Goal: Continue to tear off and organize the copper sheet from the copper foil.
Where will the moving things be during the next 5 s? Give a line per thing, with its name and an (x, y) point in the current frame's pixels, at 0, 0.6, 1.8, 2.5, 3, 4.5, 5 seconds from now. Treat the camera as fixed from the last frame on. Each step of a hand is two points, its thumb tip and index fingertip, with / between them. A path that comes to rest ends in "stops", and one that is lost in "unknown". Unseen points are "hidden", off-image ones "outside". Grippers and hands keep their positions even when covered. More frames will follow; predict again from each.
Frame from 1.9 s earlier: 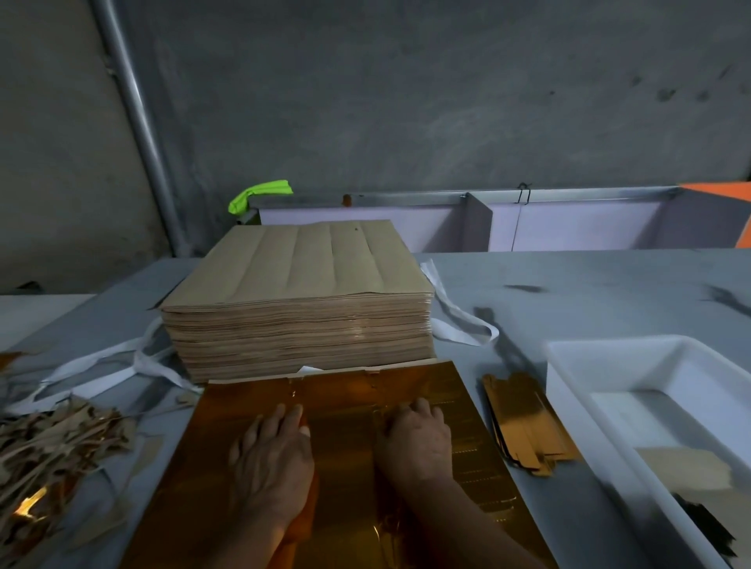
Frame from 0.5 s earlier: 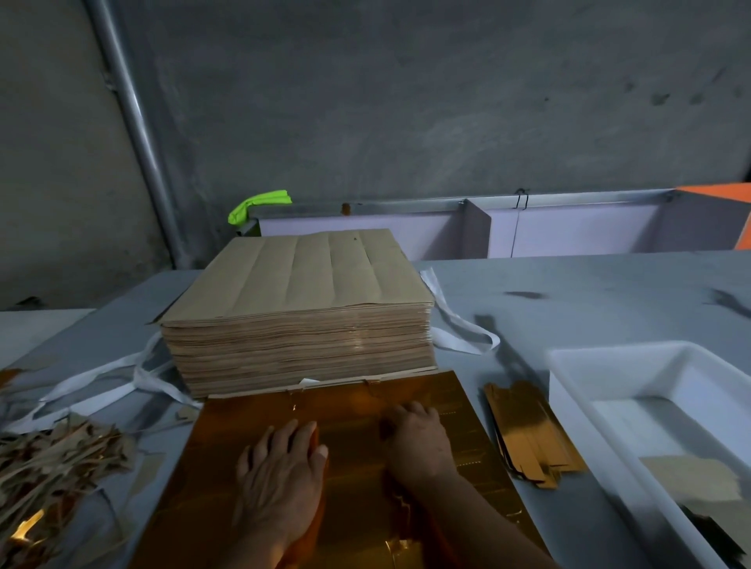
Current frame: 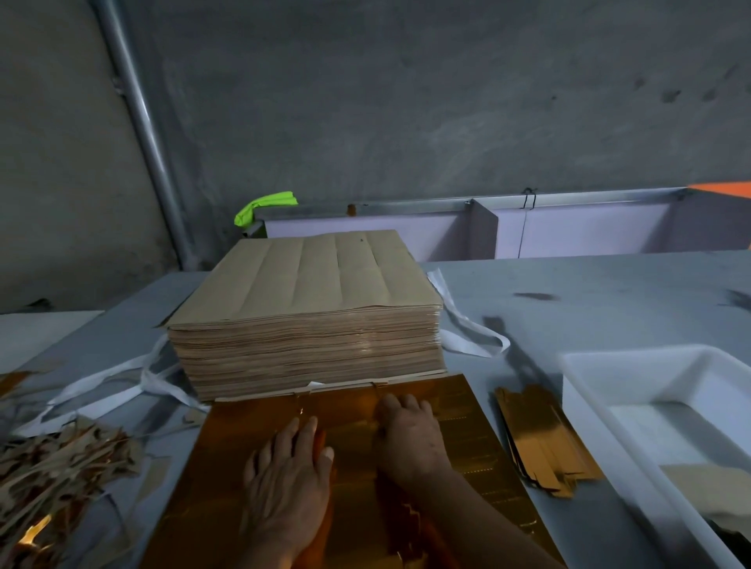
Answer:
copper foil cutout piece: hidden (345, 442) (358, 433) (413, 412) (437, 398) (542, 437) (542, 432)
left hand: (324, 434)/(310, 402) (303, 437)/(295, 406) (298, 452)/(294, 413) (296, 449)/(295, 411) (429, 422)/(427, 432) (537, 420)/(524, 417) (530, 412)/(539, 423)
right hand: (372, 420)/(370, 404) (363, 402)/(365, 392) (396, 415)/(393, 426) (458, 406)/(443, 412) (478, 411)/(466, 421) unknown

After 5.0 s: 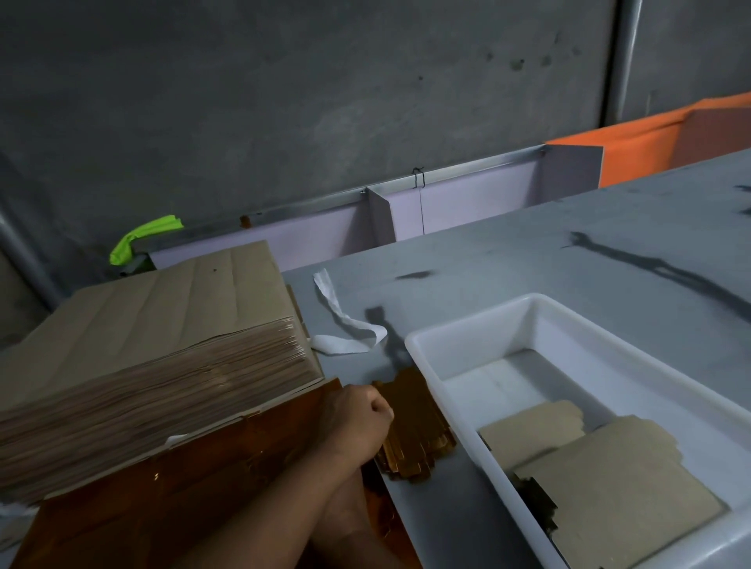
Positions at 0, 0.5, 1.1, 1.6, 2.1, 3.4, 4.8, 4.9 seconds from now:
copper foil cutout piece: hidden hidden hidden hidden outside (235, 565) (254, 509) (255, 502)
left hand: (385, 405)/(393, 413) (241, 466)/(252, 457) (225, 550)/(217, 500) (210, 551)/(209, 505) (151, 547)/(167, 510) outside/(110, 539) (168, 565)/(163, 523) (170, 565)/(162, 522)

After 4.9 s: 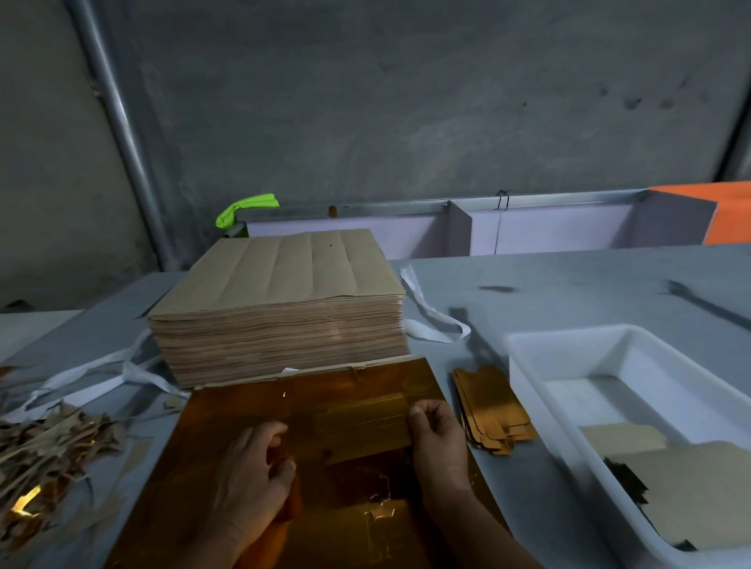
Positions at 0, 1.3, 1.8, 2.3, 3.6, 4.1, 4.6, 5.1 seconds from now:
copper foil cutout piece: (366, 428) (373, 376) (445, 369) hidden hidden hidden (486, 393) (486, 393)
left hand: (296, 456)/(294, 422) (363, 399)/(363, 394) (422, 365)/(415, 360) unknown
right hand: (412, 408)/(408, 410) (424, 408)/(421, 392) (409, 423)/(395, 417) unknown

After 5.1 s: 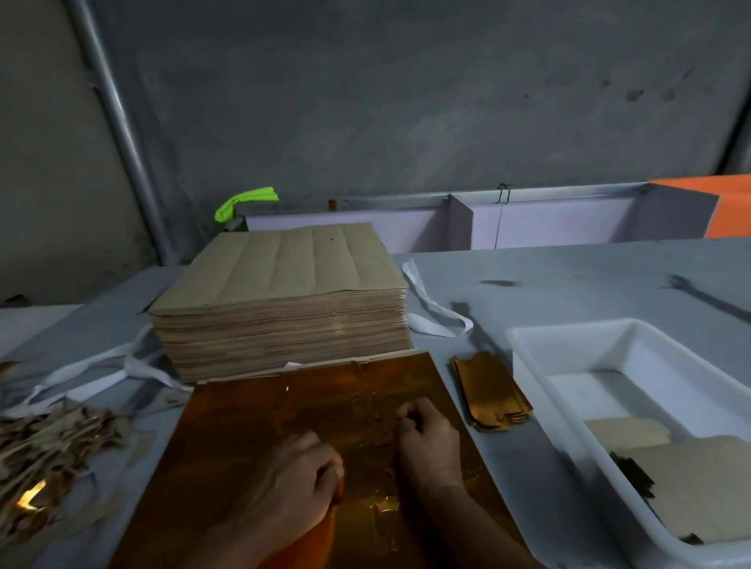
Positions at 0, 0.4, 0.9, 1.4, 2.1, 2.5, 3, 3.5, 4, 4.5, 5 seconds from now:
thin foil waste strip: hidden hidden hidden hidden hidden hidden hidden hidden (366, 380) (317, 419) (355, 430)
left hand: (347, 459)/(350, 456) (360, 493)/(360, 493) (364, 500)/(361, 493) (363, 494)/(361, 493) (320, 432)/(304, 395) (303, 432)/(268, 404) (299, 430)/(276, 433) (308, 436)/(280, 432) (306, 437)/(277, 435) (299, 428)/(258, 418) (297, 431)/(286, 442)
right hand: (406, 415)/(394, 414) (405, 418)/(392, 418) (403, 417)/(392, 417) (402, 411)/(394, 417) (367, 421)/(382, 406) (377, 420)/(373, 408) (372, 422)/(375, 410) (373, 414)/(375, 406) (331, 375)/(331, 391) (289, 338)/(285, 363) (314, 293)/(311, 318)

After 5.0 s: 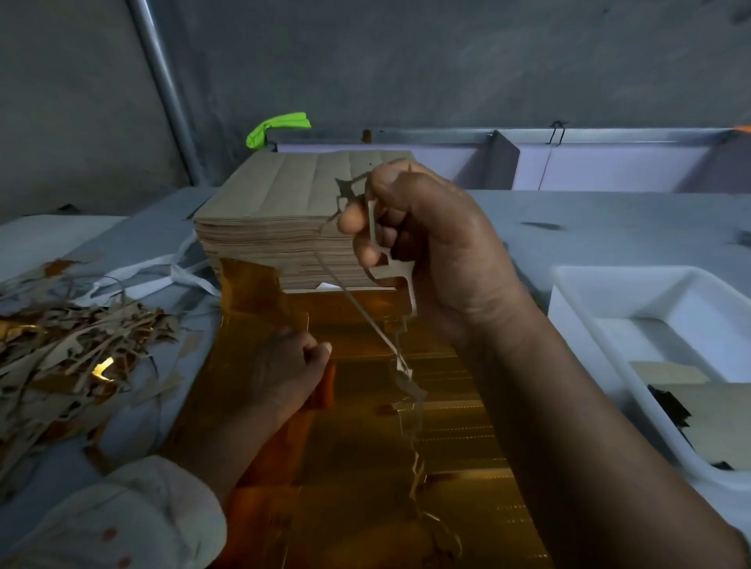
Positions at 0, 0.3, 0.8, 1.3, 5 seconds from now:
thin foil waste strip: (406, 319) (367, 319) (382, 289) (407, 347) (395, 508)
left hand: (331, 342)/(320, 351) (346, 338)/(341, 342) (372, 380)/(378, 379) (387, 395)/(426, 408) unknown
right hand: (373, 179)/(371, 202) (370, 118)/(364, 141) (412, 127)/(402, 140) (423, 210)/(419, 220) (352, 484)/(363, 480)

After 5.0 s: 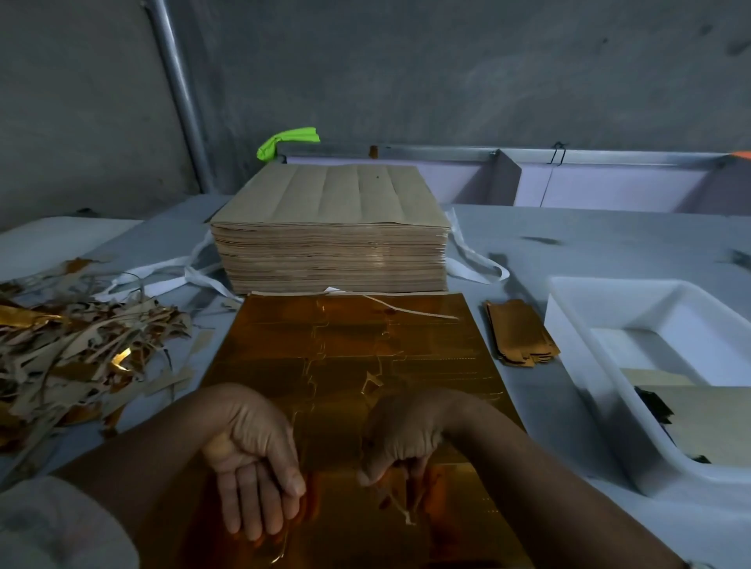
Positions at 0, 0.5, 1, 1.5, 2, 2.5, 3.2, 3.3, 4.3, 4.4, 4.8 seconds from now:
copper foil cutout piece: hidden (368, 429) (383, 384) (393, 376) (376, 320) (400, 321) (407, 294) (427, 295) (518, 334) stops
thin foil waste strip: (395, 495) (420, 402) (424, 387) (442, 371) (431, 362) (429, 361) hidden hidden hidden hidden hidden
right hand: (356, 470)/(365, 469) (395, 392)/(403, 400) (418, 364)/(417, 385) (429, 358)/(421, 371) (420, 364)/(417, 377) (417, 355)/(412, 368) (410, 364)/(407, 377) (408, 367)/(405, 379) unknown

